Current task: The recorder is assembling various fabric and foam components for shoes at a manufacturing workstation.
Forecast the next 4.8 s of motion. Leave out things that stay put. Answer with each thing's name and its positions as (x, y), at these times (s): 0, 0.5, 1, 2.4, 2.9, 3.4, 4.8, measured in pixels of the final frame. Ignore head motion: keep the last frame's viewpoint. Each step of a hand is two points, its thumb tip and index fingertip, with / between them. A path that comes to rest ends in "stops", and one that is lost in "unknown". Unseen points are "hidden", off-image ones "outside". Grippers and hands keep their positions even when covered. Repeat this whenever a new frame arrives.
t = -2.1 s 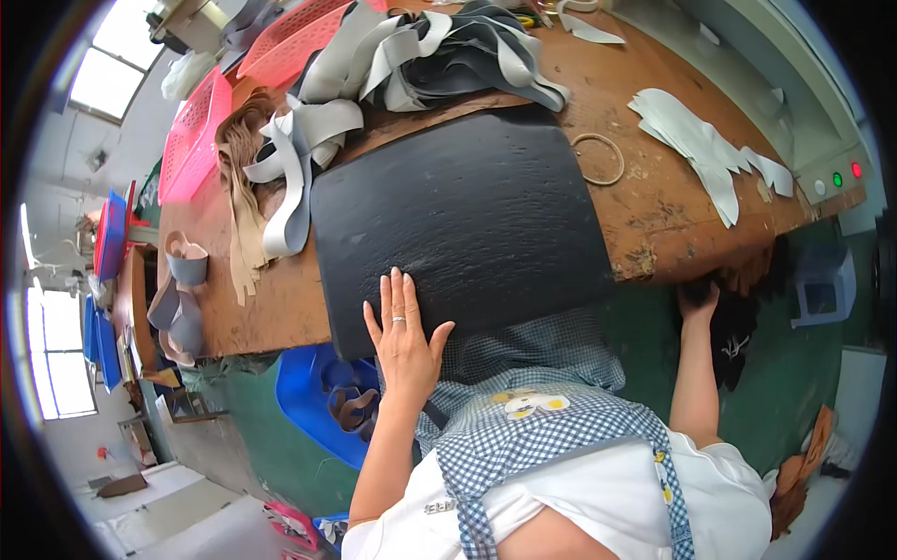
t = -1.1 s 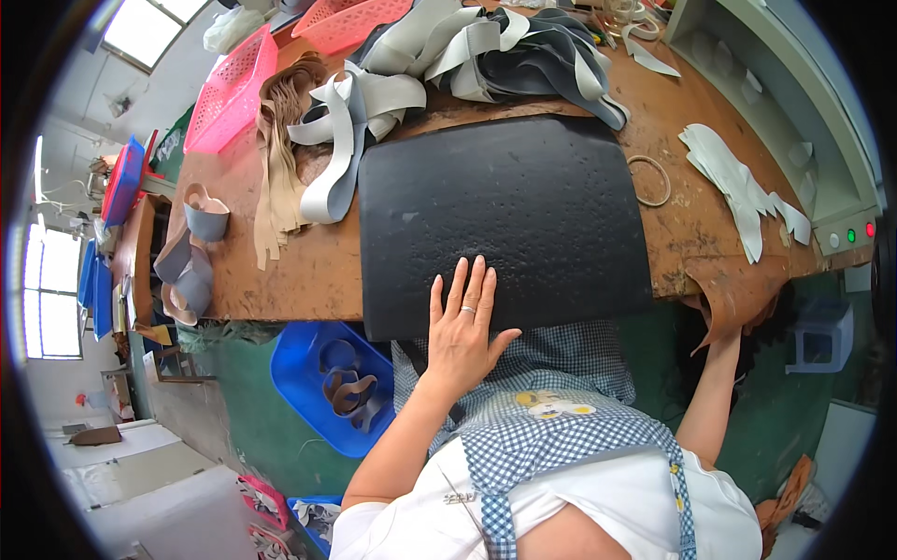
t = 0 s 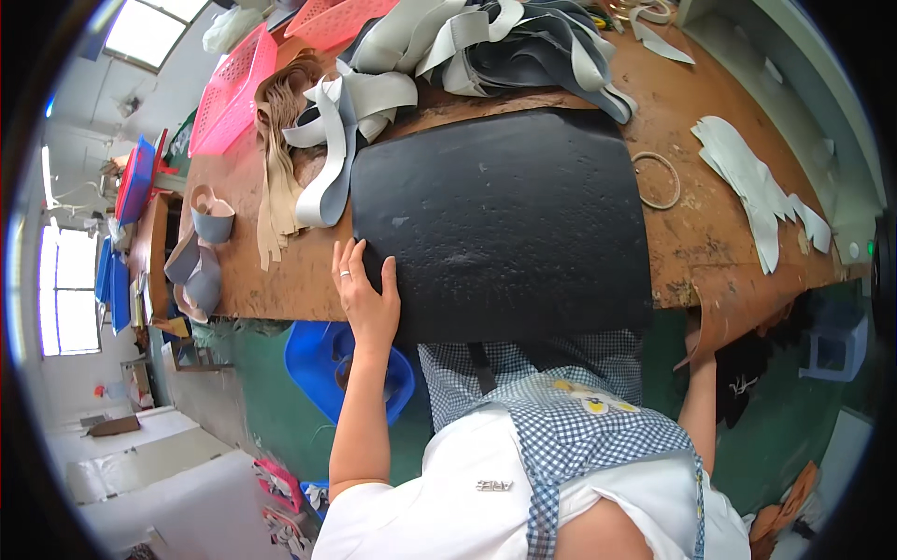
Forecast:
grey and white fabric shoe upper loop: (329, 157) (329, 157) (329, 157) (459, 178) (552, 230) (507, 211) (450, 175)
fanned stack of white cut pieces: (746, 182) (746, 182) (746, 182) (746, 182) (746, 182) (746, 182) (727, 186)
brown leather sheet: (737, 301) (724, 316) stops
left hand: (389, 262)/(363, 242) (498, 319)/(474, 260) (455, 313)/(446, 290) (419, 62)/(432, 62) (529, 153)/(534, 134) (423, 131)/(418, 128) (633, 273)/(659, 266)
right hand: (688, 305)/(691, 286) (618, 330)/(623, 344) (517, 250)/(505, 205) (529, 126)/(513, 101) (602, 149)/(573, 159) (560, 166)/(531, 190) (753, 231)/(751, 234)

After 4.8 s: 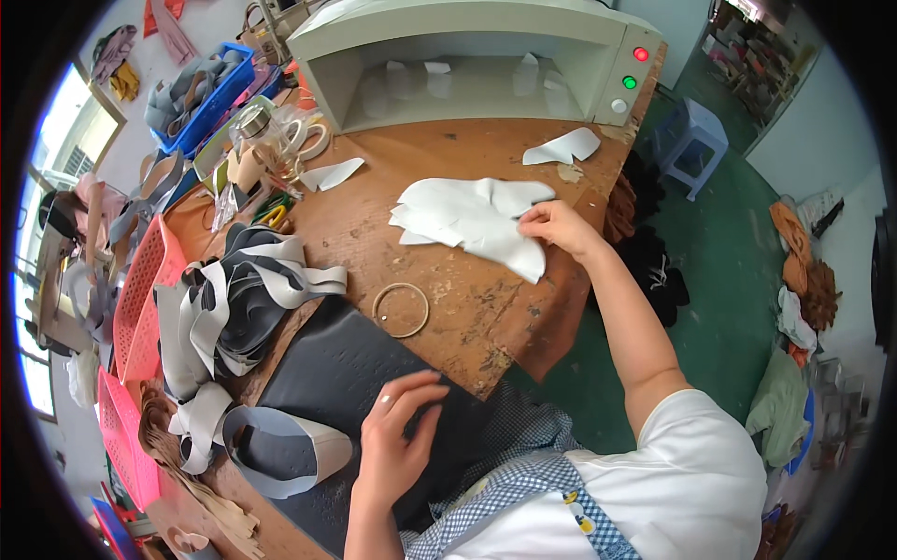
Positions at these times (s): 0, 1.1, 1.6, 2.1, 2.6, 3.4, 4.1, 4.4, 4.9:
fanned stack of white cut pieces: (469, 220) (451, 236) (510, 212) stops
small stack of white cut pieces: hidden hidden (362, 279) (449, 290) (447, 293) (428, 308) (422, 313) (422, 310) (431, 295)
left hand: (432, 413)/(441, 393) (439, 278)/(433, 281) (347, 306)/(353, 308) (452, 320)/(447, 320) (441, 322)/(437, 322) (439, 309)/(417, 305) (419, 327)/(414, 320) (417, 331)/(414, 322) (448, 319)/(431, 302)
right hand: (518, 227)/(520, 228) (463, 248)/(467, 258) (551, 218)/(572, 194) (459, 305)/(452, 284) (469, 297)/(472, 314) (446, 313)/(436, 302) (446, 317)/(437, 314) (446, 315)/(440, 314) (434, 294)/(436, 289)

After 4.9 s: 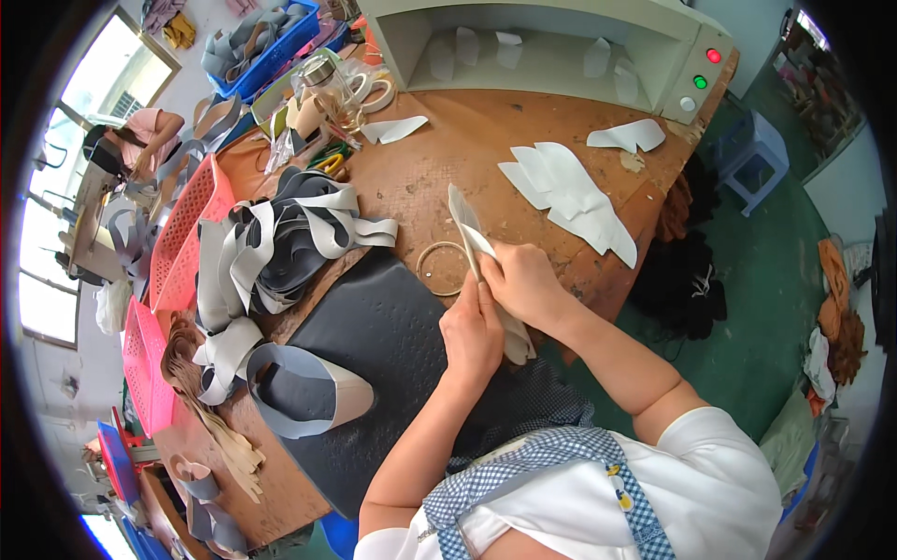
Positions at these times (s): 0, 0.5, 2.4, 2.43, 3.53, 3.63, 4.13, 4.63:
small stack of white cut pieces: (479, 259) (502, 280) (465, 213) (460, 199) (452, 201) (444, 196) stops
white notched stiffener piece: hidden hidden (622, 221) (623, 221) (608, 87) (590, 53) (555, 49) (555, 42)
white notched stiffener piece: hidden hidden hidden hidden (498, 280) (508, 280) (530, 281) (509, 156)
left hand: (493, 286)/(479, 266) (477, 243)/(475, 256) (434, 204)/(430, 229) (428, 191)/(420, 209) (469, 233)/(473, 231) (494, 260)/(494, 254) (523, 276)/(524, 272) (500, 231)/(483, 214)
right hand: (484, 258)/(486, 254) (486, 262)/(490, 262) (641, 193)/(639, 194) (639, 193)/(636, 192) (638, 98)/(637, 99) (606, 65)/(605, 59) (567, 71)/(560, 64) (527, 161)/(513, 141)

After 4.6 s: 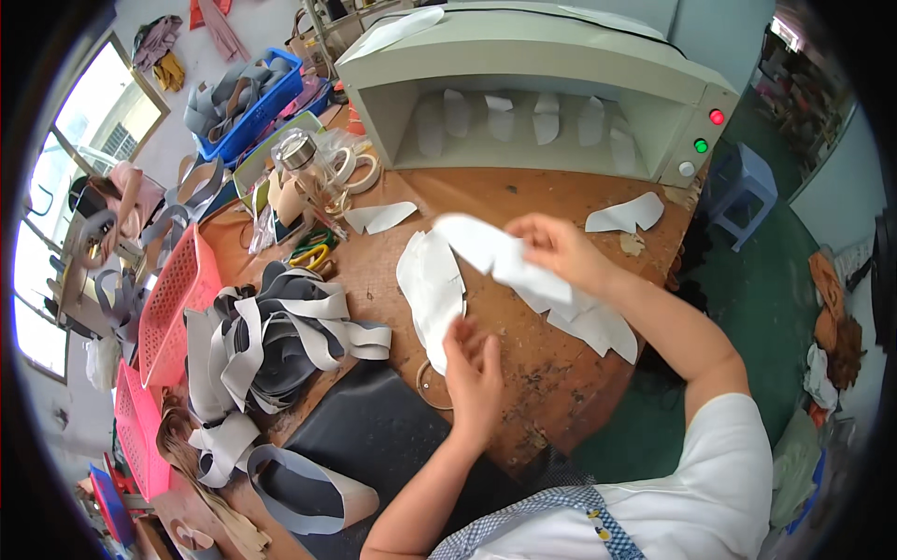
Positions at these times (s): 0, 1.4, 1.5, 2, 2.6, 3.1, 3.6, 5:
grey and white fabric shoe upper loop: (311, 490) (311, 490) (311, 490) (311, 490) (311, 490) (309, 498) (302, 506) (305, 515)
white notched stiffener piece: (500, 258) (462, 213) stops
white curled stiffener piece: (500, 116) (495, 124) (505, 167) (423, 486) (396, 487) (369, 502) (350, 516) (346, 521)
left hand: (493, 340)/(474, 321) (527, 372)/(526, 363) (524, 374)/(526, 366) (455, 481)/(462, 460) (401, 541)/(390, 531) (351, 511)/(355, 497) (346, 526)/(354, 508) (358, 541)/(358, 525)
right hand: (519, 259)/(503, 237) (513, 110)/(510, 109) (521, 124)/(515, 127) (502, 385)/(486, 390) (402, 461)/(388, 448) (378, 502)/(363, 475) (364, 518)/(348, 498) (339, 515)/(329, 491)

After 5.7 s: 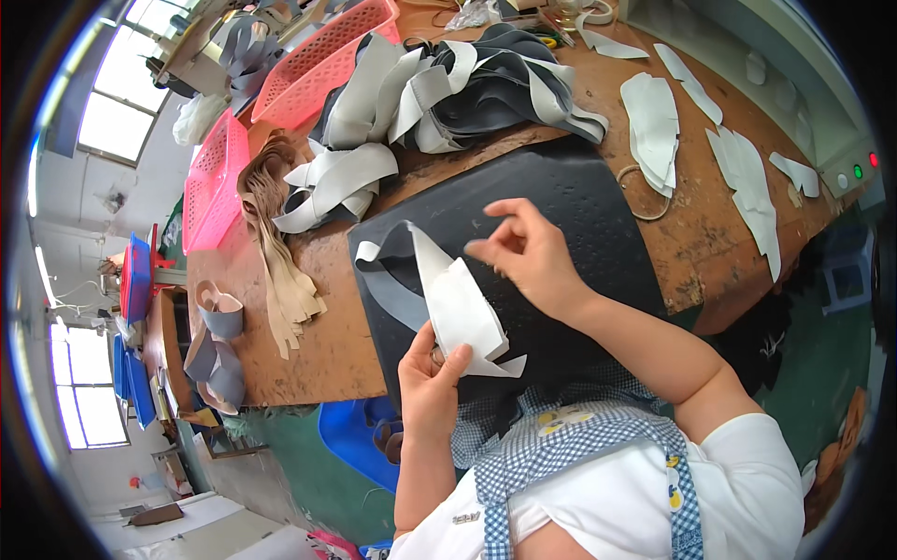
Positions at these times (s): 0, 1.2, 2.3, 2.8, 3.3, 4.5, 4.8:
grey and white fabric shoe upper loop: (418, 291) (480, 228) (524, 230) (527, 233) (529, 234) (455, 220) (443, 218)
white curled stiffener piece: (467, 315) (489, 279) (502, 277) (516, 286) (534, 290) (453, 237) (440, 227)
left hand: (467, 346)/(452, 310) (451, 297)/(472, 312) (507, 277)/(488, 259) (508, 264)/(498, 254) (529, 273)/(522, 262) (481, 273)/(473, 240) (467, 270)/(448, 239)
right hand: (467, 262)/(481, 223) (513, 304)/(488, 245) (531, 320)/(521, 300) (548, 309)/(532, 298) (555, 318)/(533, 289) (473, 213)/(501, 240) (451, 185)/(477, 222)

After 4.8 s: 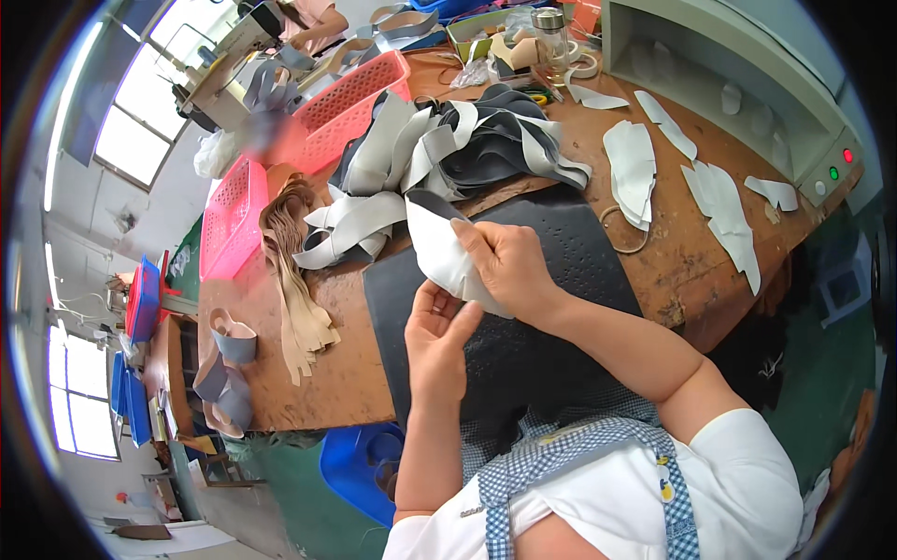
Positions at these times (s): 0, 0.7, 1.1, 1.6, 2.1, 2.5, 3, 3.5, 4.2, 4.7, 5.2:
grey and white fabric shoe upper loop: (451, 252) (429, 281) (441, 283) (466, 293) (438, 319) (463, 326) (451, 285) (421, 288) stops
white curled stiffener piece: (448, 262) (436, 280) (448, 308) (504, 324) hidden hidden hidden hidden hidden hidden hidden
beige fabric lining strip: hidden hidden hidden hidden hidden hidden (311, 340) (338, 351) (290, 378) (369, 350) (426, 310)
left hand: (470, 297)/(454, 272) (370, 266)/(377, 259) (393, 313)/(372, 294) (478, 359)/(470, 349) (509, 375)/(500, 369) (285, 302)/(276, 302) (341, 382)/(322, 365) (291, 308)/(285, 322) (234, 348)/(231, 352) (348, 301)/(344, 307) (421, 401)/(430, 391)
right hand: (458, 226)/(479, 259) (454, 301)/(456, 288) (495, 318)/(482, 300) (531, 283)/(532, 277) (469, 240)/(486, 222) (458, 266)/(457, 244) (451, 221)/(428, 203) (408, 367)/(387, 351) (411, 376)/(402, 367) (377, 358)/(378, 365) (475, 240)/(461, 264)

